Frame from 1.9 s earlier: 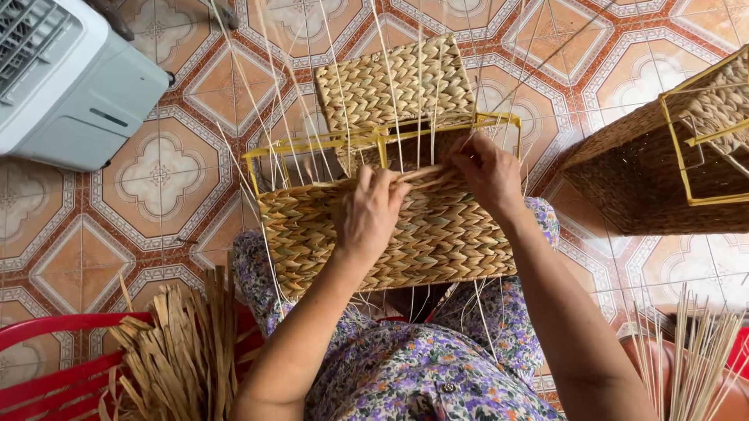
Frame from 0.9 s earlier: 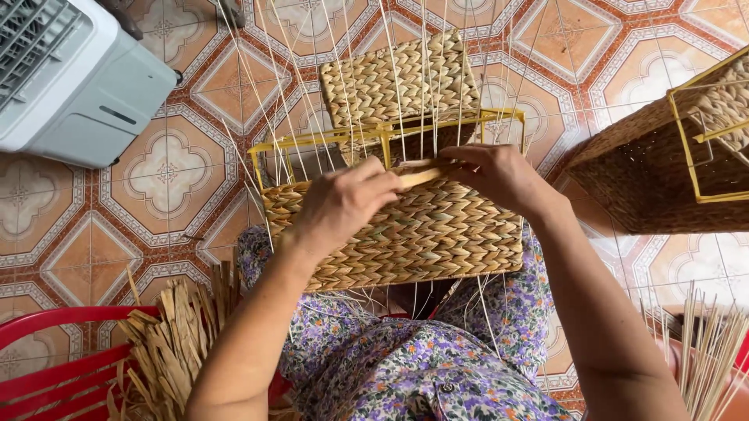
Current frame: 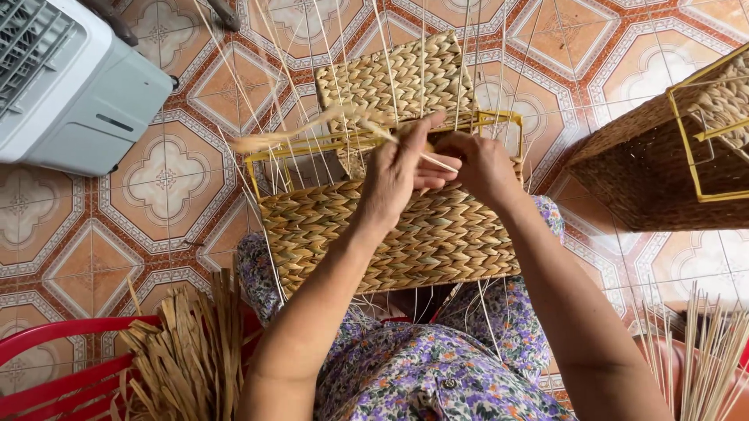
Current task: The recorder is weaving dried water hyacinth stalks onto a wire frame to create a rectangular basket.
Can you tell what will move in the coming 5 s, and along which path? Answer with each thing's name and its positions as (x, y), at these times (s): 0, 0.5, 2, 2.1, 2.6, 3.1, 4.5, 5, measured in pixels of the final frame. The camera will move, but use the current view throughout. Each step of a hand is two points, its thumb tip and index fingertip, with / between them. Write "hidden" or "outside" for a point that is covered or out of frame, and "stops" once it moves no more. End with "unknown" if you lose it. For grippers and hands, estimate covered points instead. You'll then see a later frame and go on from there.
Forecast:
partly woven basket on yellow wire frame: (390, 222) (390, 219) (393, 220) (392, 220) (398, 218) (421, 212) (424, 197) (422, 196)
short dried hyacinth stalk: (316, 122) (330, 183) (407, 180) (403, 183) (367, 222) (379, 228) stops
left hand: (418, 131)/(441, 128) (412, 180)/(400, 167) (396, 176)/(389, 179) (389, 186)/(382, 181) (313, 279)/(299, 269) (297, 322)/(298, 314) (72, 317)/(80, 302) unknown
right hand: (450, 154)/(439, 149) (441, 155)/(443, 150) (420, 159)/(422, 151) (430, 160)/(425, 144) (550, 199)/(549, 195) (547, 205)/(546, 194) (540, 198)/(536, 188) (537, 194)/(533, 187)

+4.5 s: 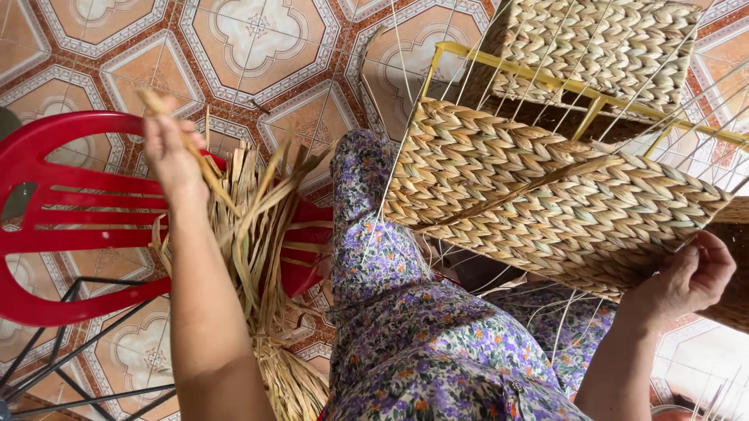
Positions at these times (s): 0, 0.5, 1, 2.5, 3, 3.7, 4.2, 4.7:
partly woven basket on yellow wire frame: (550, 187) (553, 184) (548, 193) (563, 196) (553, 195) (554, 199) (566, 207) (551, 204)
short dried hyacinth stalk: (515, 194) (515, 194) (515, 194) (515, 194) (515, 194) (562, 176) (606, 160) (712, 82)
long golden dried hyacinth stalk: (208, 173) hidden hidden (462, 158) (454, 154) (449, 153) (409, 174) (532, 188)
right hand: (689, 253)/(696, 243) (693, 249)/(699, 240) (692, 254)/(697, 244) (670, 159)/(673, 143) (633, 183)/(642, 188) (634, 148)/(643, 147) (622, 171)/(631, 152) (625, 157)/(628, 152)

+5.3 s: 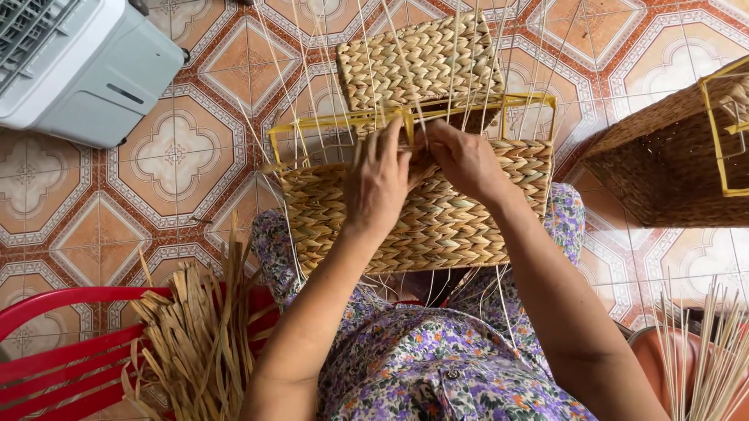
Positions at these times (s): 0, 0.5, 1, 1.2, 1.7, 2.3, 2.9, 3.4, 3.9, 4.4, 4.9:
short dried hyacinth stalk: (419, 158) hidden hidden hidden (394, 221) (394, 221) (394, 221) (394, 221) (394, 221) (394, 221) (338, 209)
long golden dried hyacinth stalk: (351, 215) (314, 233) (240, 147) (234, 92) (246, 0) (456, 79) (509, 104) (422, 135) (315, 156) (207, 277) (207, 277)
left hand: (406, 149)/(395, 123) (405, 166)/(407, 147) (410, 160)/(393, 151) (400, 163)/(395, 160) (394, 142)/(395, 137) (392, 130)/(388, 128) (374, 145)/(375, 144) (334, 163)/(348, 167) (277, 198)/(285, 195) (331, 239)/(323, 238) (371, 177)/(372, 182)
right hand: (429, 143)/(425, 139) (440, 131)/(442, 125) (418, 144)/(421, 136) (424, 140)/(428, 127) (425, 150)/(419, 130) (422, 153)/(419, 146) (478, 162)/(473, 148) (549, 191)/(548, 179) (551, 195)/(544, 185) (545, 187)/(538, 178) (419, 166)/(409, 141)

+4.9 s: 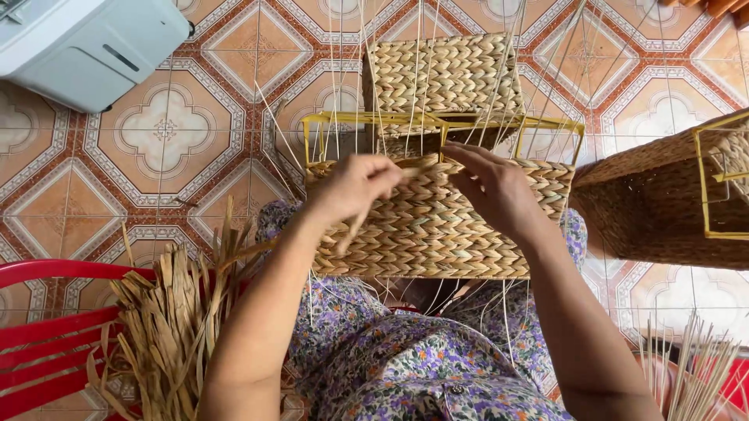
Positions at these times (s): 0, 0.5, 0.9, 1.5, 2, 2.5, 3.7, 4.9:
short dried hyacinth stalk: (369, 205) (361, 117) (443, 69) (405, 170) hidden hidden hidden hidden
long golden dried hyacinth stalk: (263, 246) (263, 246) (263, 246) (263, 246) (216, 169) (316, 182) (359, 163) (366, 179)
left hand: (398, 177)/(397, 182) (406, 150)/(414, 155) (425, 143)/(424, 142) (388, 190)/(385, 159) (378, 161)/(366, 150) (390, 107)/(399, 110) (363, 152)/(347, 149) (352, 182)/(345, 154)
right hand: (454, 172)/(447, 146) (427, 158)/(426, 152) (436, 146)/(434, 143) (424, 143)/(423, 136) (401, 154)/(402, 149) (412, 143)/(414, 143) (386, 155)/(383, 142) (389, 144)/(392, 138)

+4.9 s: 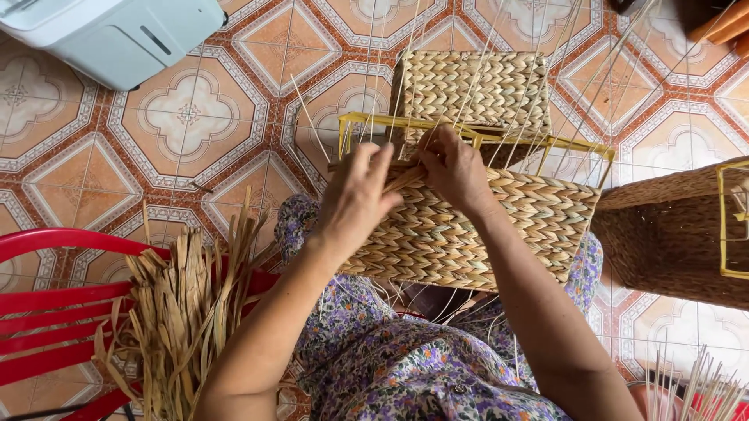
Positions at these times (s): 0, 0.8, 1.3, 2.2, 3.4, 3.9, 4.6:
partly woven basket on yellow wire frame: (463, 219) (465, 218) (470, 220) (470, 222) (463, 214) (462, 198) (467, 200)
long golden dried hyacinth stalk: (400, 181) (278, 131) (363, 186) (371, 168) (334, 220) stops
left hand: (386, 183)/(384, 154) (401, 152)/(405, 150) (394, 157)/(387, 129) (367, 155)/(372, 148) (294, 180)/(298, 171) (206, 256)/(205, 253) (187, 256)/(189, 253)
right hand: (427, 149)/(431, 144) (418, 150)/(419, 144) (413, 154)/(409, 151) (396, 161)/(395, 150) (426, 162)/(421, 147) (505, 225)/(498, 221) (497, 228)/(491, 222)

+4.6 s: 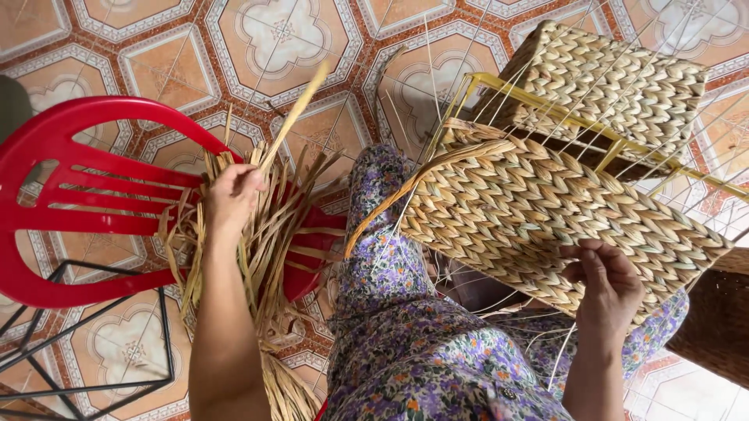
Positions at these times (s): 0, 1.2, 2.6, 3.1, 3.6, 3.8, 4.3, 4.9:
partly woven basket on yellow wire frame: (562, 210) (582, 226) (577, 222) (570, 225) (575, 226) (582, 223) stops
long golden dried hyacinth stalk: (410, 185) (410, 185) (410, 185) (409, 138) (498, 187) (479, 145) (373, 99) (346, 99)
long tan dried hyacinth stalk: (281, 134) (358, 158) (361, 136) (327, 141) (342, 165) (348, 172) (426, 169) (353, 74)
left hand: (258, 175)/(260, 172) (481, 190)/(488, 173) (477, 154)/(489, 133) (460, 97)/(467, 121) (510, 113)/(505, 114) (509, 106)/(526, 96) (459, 131)/(452, 115) (471, 119)/(462, 104)
right hand: (589, 250)/(585, 242) (517, 192)/(508, 179) (529, 116)/(533, 116) (498, 129)/(499, 123) (521, 121)/(518, 121) (514, 114)/(507, 105) (503, 121)/(510, 121) (484, 129)/(491, 115)

